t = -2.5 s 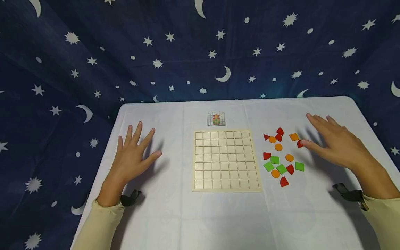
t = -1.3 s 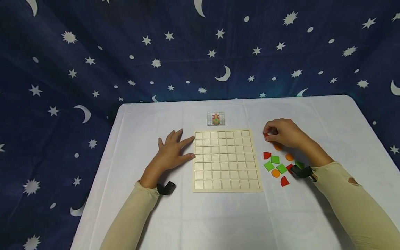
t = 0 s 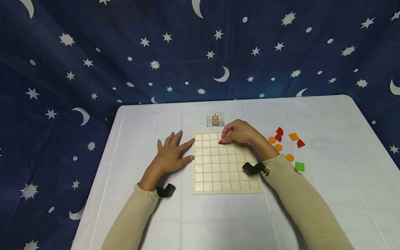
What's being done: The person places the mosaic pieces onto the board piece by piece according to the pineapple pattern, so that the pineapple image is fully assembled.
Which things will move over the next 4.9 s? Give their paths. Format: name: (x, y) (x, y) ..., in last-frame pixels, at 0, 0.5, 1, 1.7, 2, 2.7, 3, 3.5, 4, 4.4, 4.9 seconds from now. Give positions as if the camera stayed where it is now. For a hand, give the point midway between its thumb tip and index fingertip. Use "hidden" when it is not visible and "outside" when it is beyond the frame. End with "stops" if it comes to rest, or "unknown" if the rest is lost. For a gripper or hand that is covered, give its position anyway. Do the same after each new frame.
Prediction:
orange square tile: (294, 137) (294, 137) (294, 137) (294, 137) (294, 137) (294, 137) (294, 137) (294, 138) (280, 130) (250, 138) (228, 147)
right hand: (224, 140) (223, 144) (224, 143) (233, 132) (265, 123) (297, 133) (295, 136) (297, 137) (284, 130) (254, 137) (231, 146)

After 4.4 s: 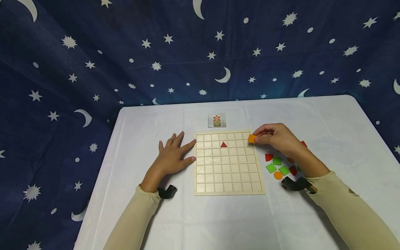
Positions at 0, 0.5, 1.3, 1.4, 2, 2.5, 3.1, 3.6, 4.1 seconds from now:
orange square tile: (252, 139) (229, 148) (224, 151) stops
right hand: (256, 138) (232, 147) (227, 151) (227, 151) (228, 151) (243, 143) (281, 129) (284, 131) (283, 127)

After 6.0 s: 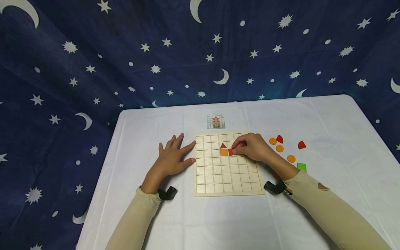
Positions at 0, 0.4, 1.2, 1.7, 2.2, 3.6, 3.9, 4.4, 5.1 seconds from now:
red quarter-circle tile: (279, 139) (279, 139) (279, 139) (279, 139) (279, 139) (239, 145) (229, 149) (217, 152) (216, 152)
right hand: (234, 151) (235, 151) (260, 136) (283, 138) (282, 138) (241, 146) (231, 149) (221, 152) (217, 152)

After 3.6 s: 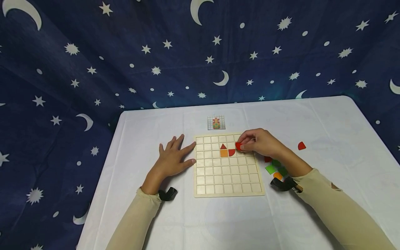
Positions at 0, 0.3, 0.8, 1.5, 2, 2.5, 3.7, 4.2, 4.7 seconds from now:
red quarter-circle tile: (239, 146) (229, 149) (217, 153) stops
orange circle tile: (273, 142) (273, 142) (273, 142) (273, 142) (273, 142) (273, 142) (273, 141) (270, 141) (254, 144)
right hand: (241, 147) (231, 150) (221, 153) (217, 153) (218, 153) (232, 142) (277, 143) (271, 143) (255, 146)

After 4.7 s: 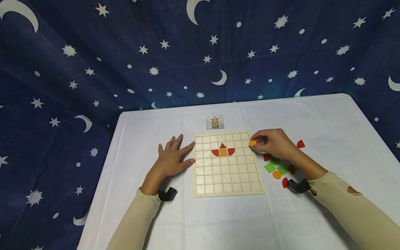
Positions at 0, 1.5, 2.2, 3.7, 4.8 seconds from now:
orange circle tile: (252, 143) (224, 160) stops
red quarter-circle tile: (267, 158) (267, 158) (267, 158) (264, 158) (237, 152)
right hand: (254, 145) (228, 162) (229, 163) (265, 160) (238, 152)

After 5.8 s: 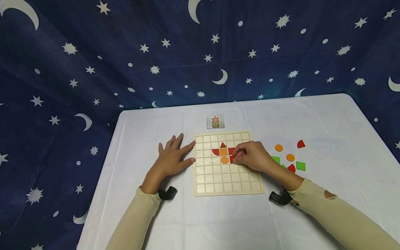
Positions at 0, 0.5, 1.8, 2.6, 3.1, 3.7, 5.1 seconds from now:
red quarter-circle tile: (301, 144) (301, 144) (301, 144) (301, 144) (300, 144) (282, 138) (217, 160)
right hand: (235, 160) (235, 160) (289, 135) (304, 145) (304, 146) (286, 140) (219, 159)

